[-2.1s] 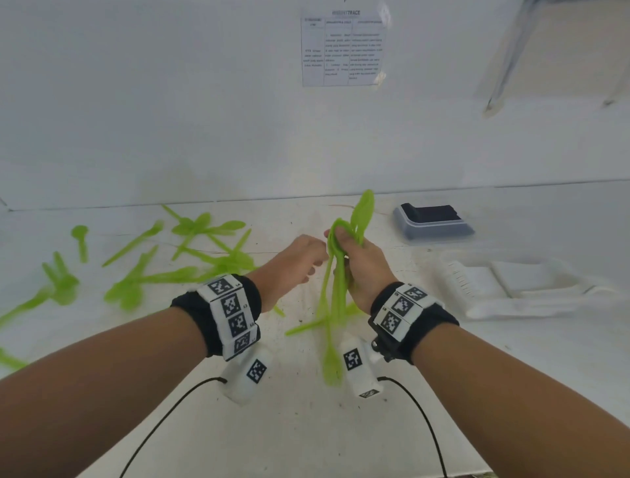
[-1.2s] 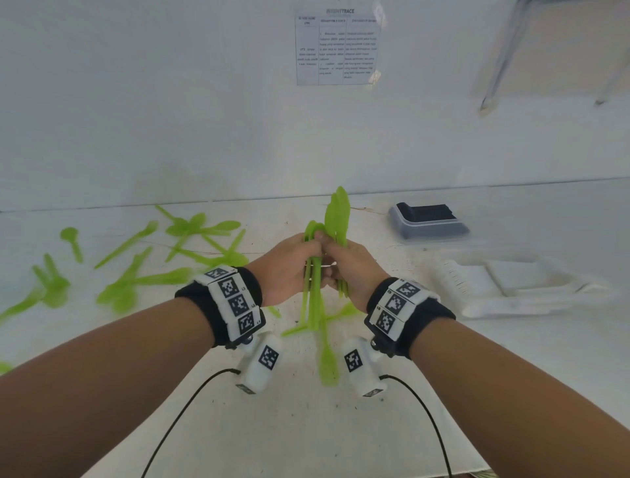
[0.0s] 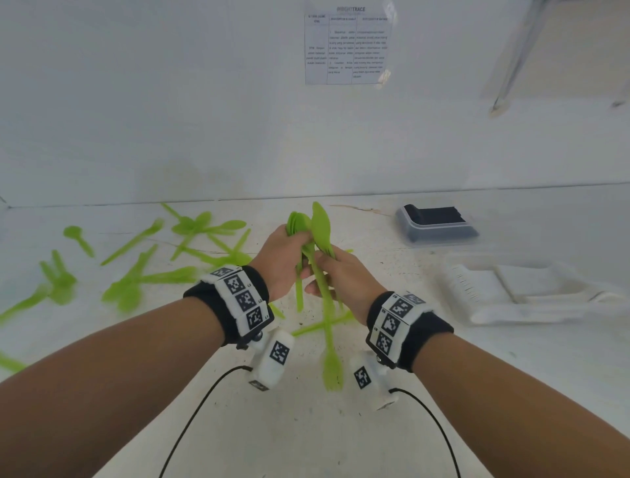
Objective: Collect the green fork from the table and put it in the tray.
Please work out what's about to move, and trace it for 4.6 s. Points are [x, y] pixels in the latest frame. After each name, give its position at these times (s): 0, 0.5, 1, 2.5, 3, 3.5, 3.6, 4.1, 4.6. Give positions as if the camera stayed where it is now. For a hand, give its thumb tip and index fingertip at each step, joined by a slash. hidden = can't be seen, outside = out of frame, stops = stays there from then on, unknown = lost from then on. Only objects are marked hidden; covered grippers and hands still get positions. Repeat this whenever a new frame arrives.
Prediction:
bunch of green plastic spoons: [309, 246] [301, 247] [289, 257] [281, 237] [285, 238] [275, 236] [277, 238] [278, 259] [267, 247]
left hand: [313, 239]/[313, 238] [317, 220]/[306, 233] [293, 213]/[294, 226] [287, 214]/[284, 214] [284, 214]/[288, 217] [277, 227]/[276, 217] [277, 227]/[278, 220] [290, 239]/[288, 232] [269, 227]/[269, 218]
right hand: [315, 249]/[301, 255] [311, 247]/[301, 227] [344, 230]/[332, 225] [292, 247]/[303, 211] [294, 243]/[291, 223] [283, 253]/[281, 236] [283, 252]/[282, 241] [293, 232]/[292, 221] [278, 246]/[276, 248]

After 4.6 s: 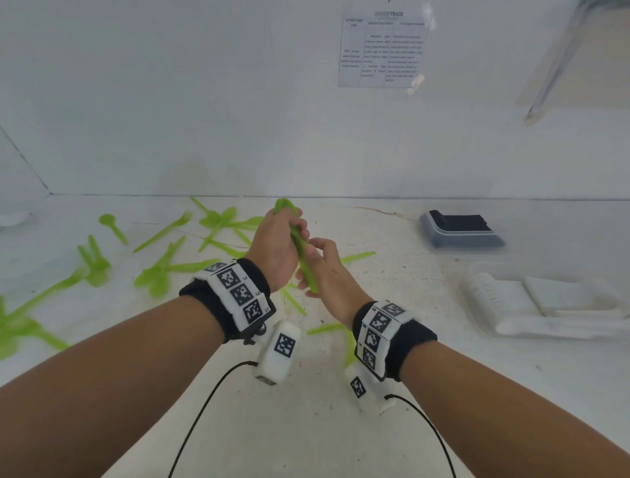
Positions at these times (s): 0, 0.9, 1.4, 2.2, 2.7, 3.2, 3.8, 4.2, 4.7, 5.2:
bunch of green plastic spoons: [298, 243] [320, 255] [426, 226] [523, 206] [501, 217] [500, 223] stops
left hand: [299, 224]/[299, 215] [308, 269]/[286, 272] [406, 232]/[402, 226] [516, 203]/[510, 204] [496, 215]/[488, 212] [487, 221]/[482, 216] [484, 183]/[454, 165] [371, 220]/[340, 213] [199, 292]/[197, 297] [119, 330]/[123, 335]
right hand: [307, 243]/[303, 245] [349, 250]/[345, 243] [457, 226]/[457, 220] [559, 200]/[548, 199] [531, 210]/[522, 208] [524, 216]/[526, 212] [501, 170]/[494, 162] [386, 209]/[384, 203] [244, 281]/[249, 271] [208, 299]/[199, 296]

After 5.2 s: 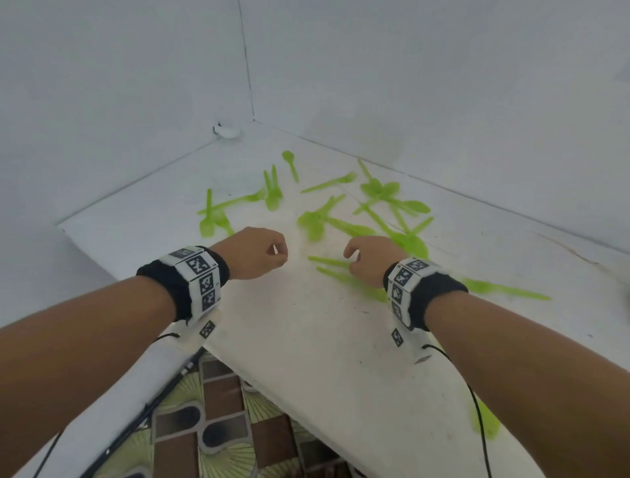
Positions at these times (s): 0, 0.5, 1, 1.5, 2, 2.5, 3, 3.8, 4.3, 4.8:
green plastic fork: [208, 214] [208, 214] [211, 221] [233, 229] [239, 228] stops
bunch of green plastic spoons: hidden hidden hidden hidden hidden hidden hidden [341, 199] [312, 185] [280, 161]
handful of green plastic spoons: hidden hidden hidden hidden hidden [400, 195] [414, 212] [360, 238] [343, 226] [325, 179]
left hand: [284, 255]/[284, 261] [232, 235]/[236, 239] [193, 202]/[206, 204] [222, 224]/[224, 224] [275, 204]/[282, 206] [314, 209]/[321, 214] [287, 212]/[289, 214] [331, 202]/[324, 201] [304, 192]/[311, 197] [276, 172]/[278, 174]
right hand: [355, 263]/[346, 256] [296, 238]/[298, 237] [228, 218]/[238, 218] [253, 210]/[269, 224] [318, 228]/[331, 226] [400, 194]/[400, 192] [416, 198]/[421, 205] [362, 243]/[366, 243] [353, 236]/[354, 230] [314, 182]/[331, 176]

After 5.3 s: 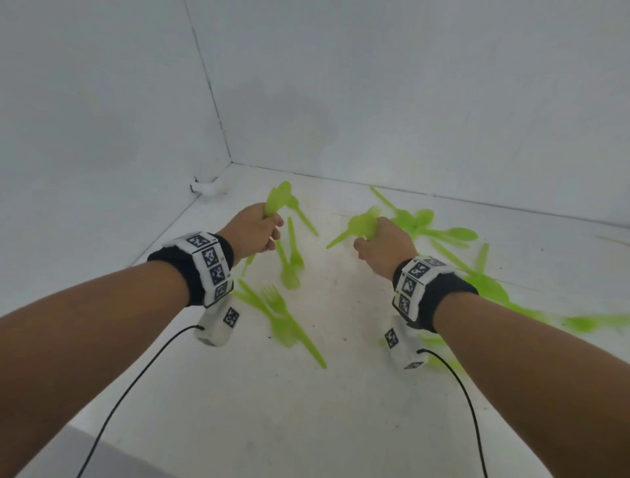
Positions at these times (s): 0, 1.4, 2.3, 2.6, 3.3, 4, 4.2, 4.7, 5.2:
bunch of green plastic spoons: [272, 209] [347, 223] [442, 230] [436, 213] [348, 232] [446, 258] [460, 277] [437, 245] [448, 297]
handful of green plastic spoons: [364, 227] [417, 225] [518, 246] [499, 224] [419, 225] [524, 262] [529, 283] [507, 268] [487, 266]
left hand: [277, 214]/[281, 225] [336, 232]/[333, 229] [432, 230]/[423, 231] [431, 224]/[418, 219] [339, 248]/[332, 243] [438, 266]/[428, 267] [441, 282]/[432, 282] [434, 253]/[421, 257] [438, 296]/[473, 288]
right hand: [356, 239]/[367, 234] [413, 238]/[425, 248] [507, 254]/[502, 259] [489, 229]/[483, 240] [429, 239]/[433, 241] [511, 275]/[522, 289] [505, 296]/[517, 297] [494, 294]/[505, 284] [490, 286]/[503, 285]

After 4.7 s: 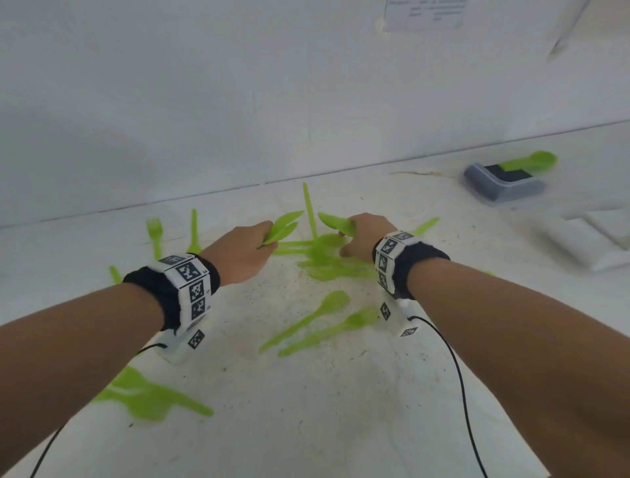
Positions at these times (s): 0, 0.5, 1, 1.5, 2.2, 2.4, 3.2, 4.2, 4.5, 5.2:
bunch of green plastic spoons: [276, 233] [304, 275] [298, 266] [315, 223] [368, 222] [373, 219] [352, 206] [336, 202] [341, 196] [358, 238]
handful of green plastic spoons: [341, 226] [326, 230] [381, 192] [457, 193] [456, 214] [447, 204] [410, 193] [374, 204] [383, 203] [382, 201]
left hand: [276, 240]/[267, 249] [295, 278]/[320, 256] [290, 279]/[292, 262] [312, 235]/[309, 240] [385, 235]/[385, 245] [385, 228]/[380, 233] [358, 214]/[351, 222] [340, 199]/[320, 198] [358, 208]/[333, 184] [372, 231]/[375, 211]
right hand: [340, 252]/[345, 239] [335, 246]/[344, 241] [383, 205]/[389, 207] [453, 202]/[449, 208] [436, 210]/[435, 209] [432, 206]/[424, 205] [393, 192]/[389, 193] [360, 201]/[354, 202] [362, 203]/[359, 209] [359, 205]/[347, 200]

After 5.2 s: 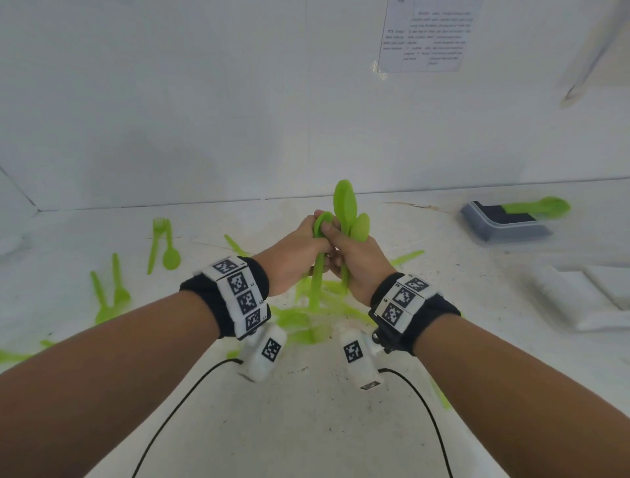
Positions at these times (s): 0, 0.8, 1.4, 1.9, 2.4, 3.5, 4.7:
bunch of green plastic spoons: [319, 256] [309, 248] [312, 249] [270, 246] [303, 253] [281, 266] [517, 226]
handful of green plastic spoons: [348, 225] [338, 232] [340, 227] [369, 232] [322, 235] hidden hidden
left hand: [331, 251]/[338, 233] [334, 225]/[326, 223] [325, 215]/[326, 230] [268, 214]/[271, 214] [316, 207]/[313, 220] [300, 280]/[301, 257] [502, 234]/[503, 229]
right hand: [322, 226]/[316, 220] [321, 234]/[319, 235] [320, 225]/[317, 245] [343, 225]/[348, 234] [324, 227]/[313, 234] [311, 249]/[299, 237] [557, 225]/[532, 215]

